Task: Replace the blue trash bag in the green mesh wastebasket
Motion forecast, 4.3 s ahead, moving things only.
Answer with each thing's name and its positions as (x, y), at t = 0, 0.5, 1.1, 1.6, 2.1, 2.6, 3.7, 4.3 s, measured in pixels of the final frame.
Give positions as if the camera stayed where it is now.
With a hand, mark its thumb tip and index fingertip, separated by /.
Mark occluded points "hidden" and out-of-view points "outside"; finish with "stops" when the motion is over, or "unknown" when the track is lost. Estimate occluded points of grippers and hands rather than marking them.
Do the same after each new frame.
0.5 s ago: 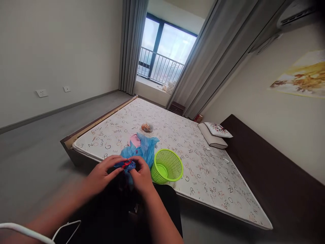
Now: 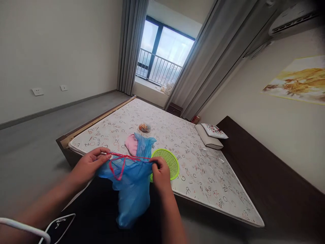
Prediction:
blue trash bag with red drawstring: (130, 183) (119, 174) (115, 179) (118, 184) (119, 175) (114, 183) (106, 185) (107, 197)
left hand: (112, 156)/(111, 154) (107, 153)/(105, 156) (104, 162)/(107, 162) (90, 156)/(94, 161) (97, 156)/(97, 153) (101, 159)/(101, 158) (92, 160)/(99, 152) (89, 168)/(94, 160)
right hand: (155, 164)/(149, 162) (141, 174)/(140, 169) (134, 165)/(132, 167) (145, 161)/(141, 159) (163, 156)/(162, 157) (138, 175)/(135, 178) (118, 189)/(124, 188) (122, 176)/(125, 180)

